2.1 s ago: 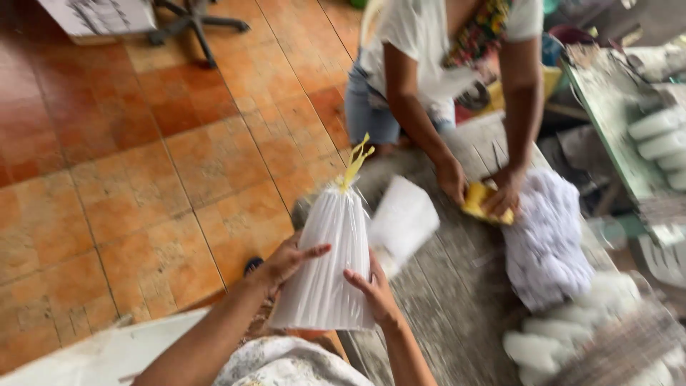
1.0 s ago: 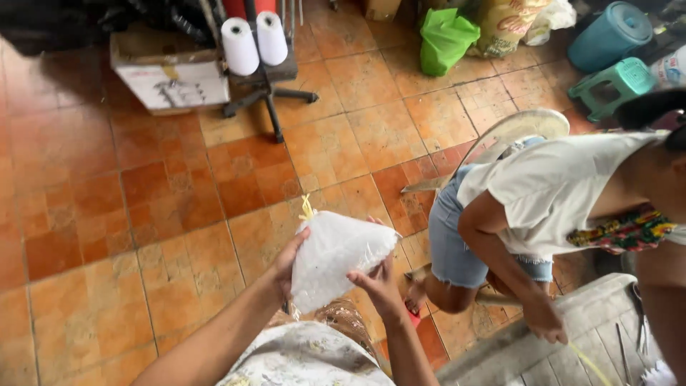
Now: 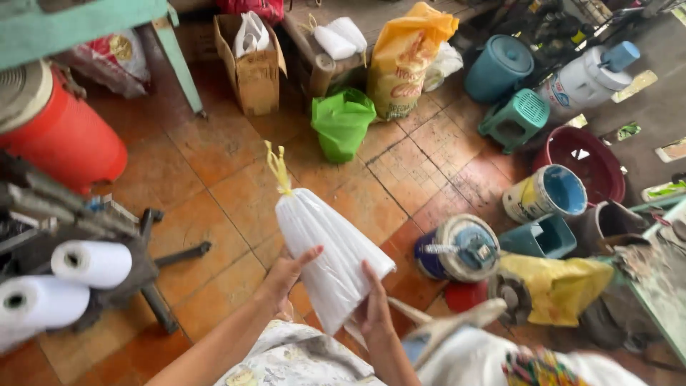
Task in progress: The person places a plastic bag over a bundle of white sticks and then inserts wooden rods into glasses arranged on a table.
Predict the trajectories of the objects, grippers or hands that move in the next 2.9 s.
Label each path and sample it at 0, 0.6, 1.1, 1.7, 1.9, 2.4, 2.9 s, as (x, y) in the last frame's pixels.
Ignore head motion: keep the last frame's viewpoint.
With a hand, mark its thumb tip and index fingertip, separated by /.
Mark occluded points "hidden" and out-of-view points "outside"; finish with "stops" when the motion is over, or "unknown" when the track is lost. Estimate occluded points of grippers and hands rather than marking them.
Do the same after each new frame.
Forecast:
plastic bag of white candles with yellow tie: (327, 255) (409, 90) outside outside outside outside (374, 19)
yellow-orange printed sack: (405, 62) (405, 62) (405, 62) (405, 62) (405, 62) (426, 73) (430, 94)
left hand: (320, 249)/(313, 242) (369, 59)/(367, 60) outside outside outside outside/(359, 9) (380, 21)/(366, 32)
right hand: (365, 265)/(352, 261) (433, 88)/(415, 99) outside outside outside (398, 30)/(396, 33) (411, 60)/(410, 58)

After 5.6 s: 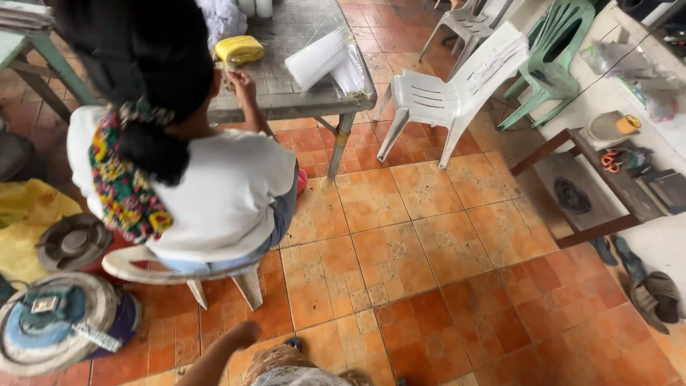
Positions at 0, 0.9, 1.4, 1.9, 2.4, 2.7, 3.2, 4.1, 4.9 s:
left hand: (255, 335)/(252, 339) (336, 166)/(332, 164) (347, 45)/(348, 40) (363, 39)/(360, 39) (365, 29)/(363, 28) (358, 33)/(354, 32) outside outside (256, 8)/(252, 18)

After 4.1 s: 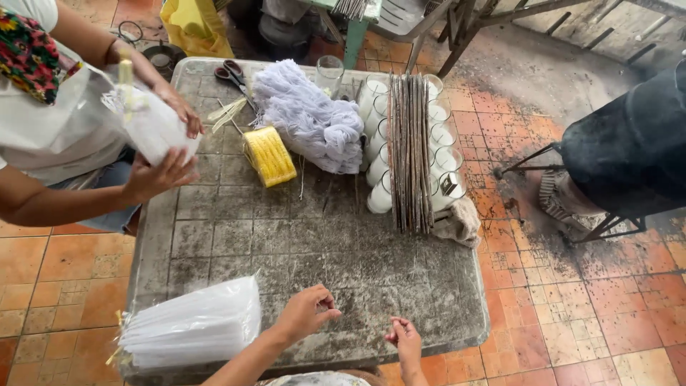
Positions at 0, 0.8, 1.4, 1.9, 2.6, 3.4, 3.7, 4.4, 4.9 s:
left hand: (339, 313)/(331, 312) (350, 188)/(335, 183) (364, 175)/(365, 179) (337, 174)/(347, 183) (327, 172)/(327, 185) (314, 172)/(312, 189) (311, 164)/(309, 181) (305, 157)/(303, 175) (318, 176)/(322, 187)
right hand: (396, 320)/(390, 319) (408, 268)/(402, 266) (410, 270)/(405, 269) (398, 271)/(392, 270) (350, 227)/(356, 219) (352, 194)/(346, 199) (355, 188)/(350, 195) (361, 186)/(355, 192) (350, 188)/(351, 193)

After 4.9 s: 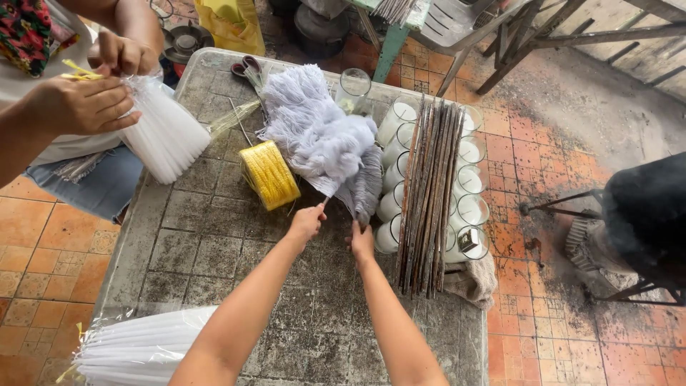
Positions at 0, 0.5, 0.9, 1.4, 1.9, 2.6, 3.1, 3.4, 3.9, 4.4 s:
bundle of brown wooden rods: (431, 196) (431, 196) (431, 192) (432, 200) (422, 264) (361, 364) (366, 343) (405, 358) (401, 354) (401, 354)
left hand: (320, 205)/(323, 219) (348, 252)/(347, 247) (439, 266)/(420, 269) (444, 290)/(418, 275) (328, 376)/(343, 348) (309, 375)/(324, 352) outside/(337, 368) outside/(370, 373) outside/(373, 378) outside/(377, 362)
right hand: (355, 222)/(356, 226) (438, 310)/(418, 308) (428, 274)/(439, 271) (447, 313)/(438, 293) (329, 361)/(350, 319) outside/(313, 357) outside/(318, 376) outside/(356, 368) outside (446, 369)/(426, 356)

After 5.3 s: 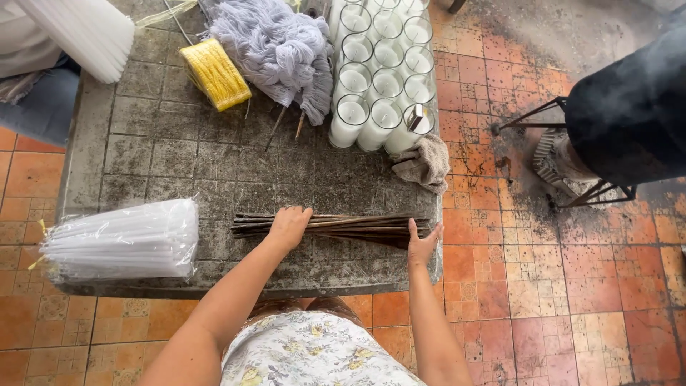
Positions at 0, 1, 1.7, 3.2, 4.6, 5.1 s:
bundle of brown wooden rods: (334, 227) (327, 223) (313, 219) (305, 205) stops
bundle of white wick strings on rods: (274, 54) (274, 54) (274, 54) (260, 13) (267, 37) (266, 33)
left hand: (299, 229)/(307, 216) (298, 237)/(315, 214) (296, 202)/(287, 187) (246, 64)/(252, 89) (313, 37)/(317, 11) (294, 39)/(315, 4)
right hand: (411, 220)/(440, 223) (412, 222)/(420, 207) (371, 191)/(377, 179) (316, 76)/(306, 85) (285, 104)/(285, 102) (288, 104)/(286, 103)

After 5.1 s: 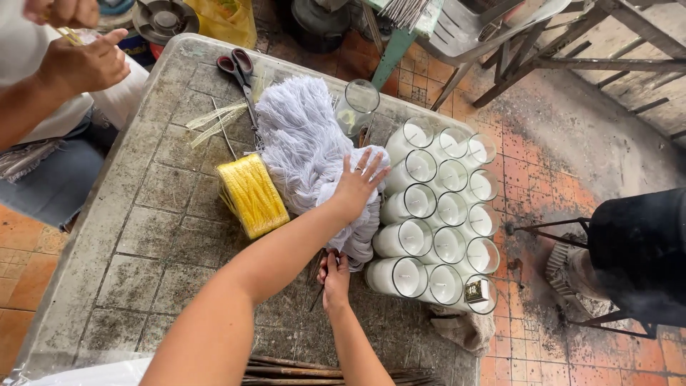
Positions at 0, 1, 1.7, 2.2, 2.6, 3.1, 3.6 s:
bundle of brown wooden rods: (330, 375) (330, 375) (330, 375) outside outside stops
bundle of white wick strings on rods: (316, 163) (318, 162) (321, 172) (324, 180) stops
left hand: (356, 200)/(387, 170) (339, 206)/(350, 189) (321, 241)/(307, 209) outside/(311, 374) outside/(309, 384) outside/(306, 385) outside/(310, 382)
right hand: (331, 252)/(328, 251) (336, 248)/(333, 247) (336, 262)/(338, 256) outside/(376, 382) outside outside outside

